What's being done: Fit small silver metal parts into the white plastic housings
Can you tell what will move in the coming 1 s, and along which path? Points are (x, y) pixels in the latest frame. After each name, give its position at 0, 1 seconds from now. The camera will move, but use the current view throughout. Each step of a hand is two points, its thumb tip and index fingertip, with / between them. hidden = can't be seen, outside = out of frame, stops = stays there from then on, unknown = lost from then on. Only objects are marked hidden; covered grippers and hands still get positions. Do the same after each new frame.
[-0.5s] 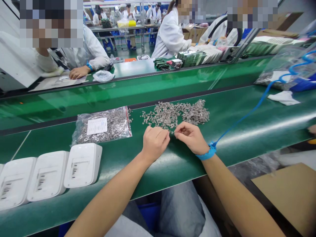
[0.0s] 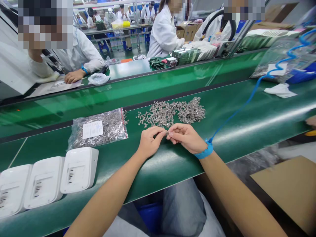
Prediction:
small silver metal spring part: (167, 134) (168, 144)
left hand: (165, 131)/(167, 134) (168, 143)/(165, 147)
right hand: (169, 134)/(169, 133) (168, 141)/(169, 142)

